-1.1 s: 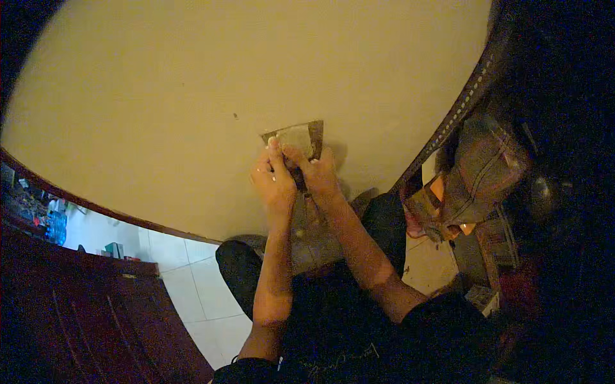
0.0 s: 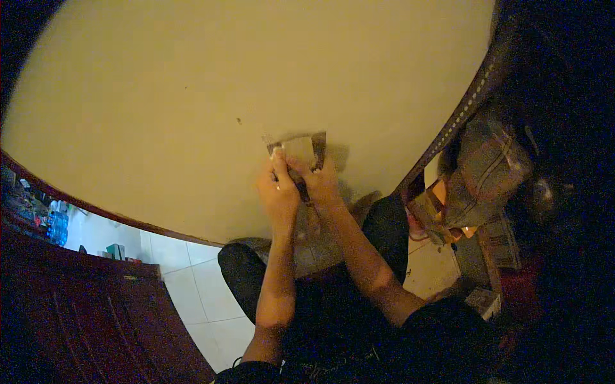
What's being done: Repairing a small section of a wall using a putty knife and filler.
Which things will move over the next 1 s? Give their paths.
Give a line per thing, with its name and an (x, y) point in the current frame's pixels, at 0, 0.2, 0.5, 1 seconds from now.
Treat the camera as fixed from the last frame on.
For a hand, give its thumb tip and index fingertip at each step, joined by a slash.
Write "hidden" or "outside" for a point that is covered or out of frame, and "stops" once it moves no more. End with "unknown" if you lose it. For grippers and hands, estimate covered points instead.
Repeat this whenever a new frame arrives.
wide metal putty knife: (300, 160) (301, 173) (303, 187) (308, 179)
left hand: (278, 151)/(288, 162) (283, 165)/(289, 173) (290, 175)/(293, 180) (291, 166)/(296, 172)
right hand: (289, 158)/(300, 159) (295, 172)/(307, 170) (296, 181)/(303, 176) (299, 174)/(304, 169)

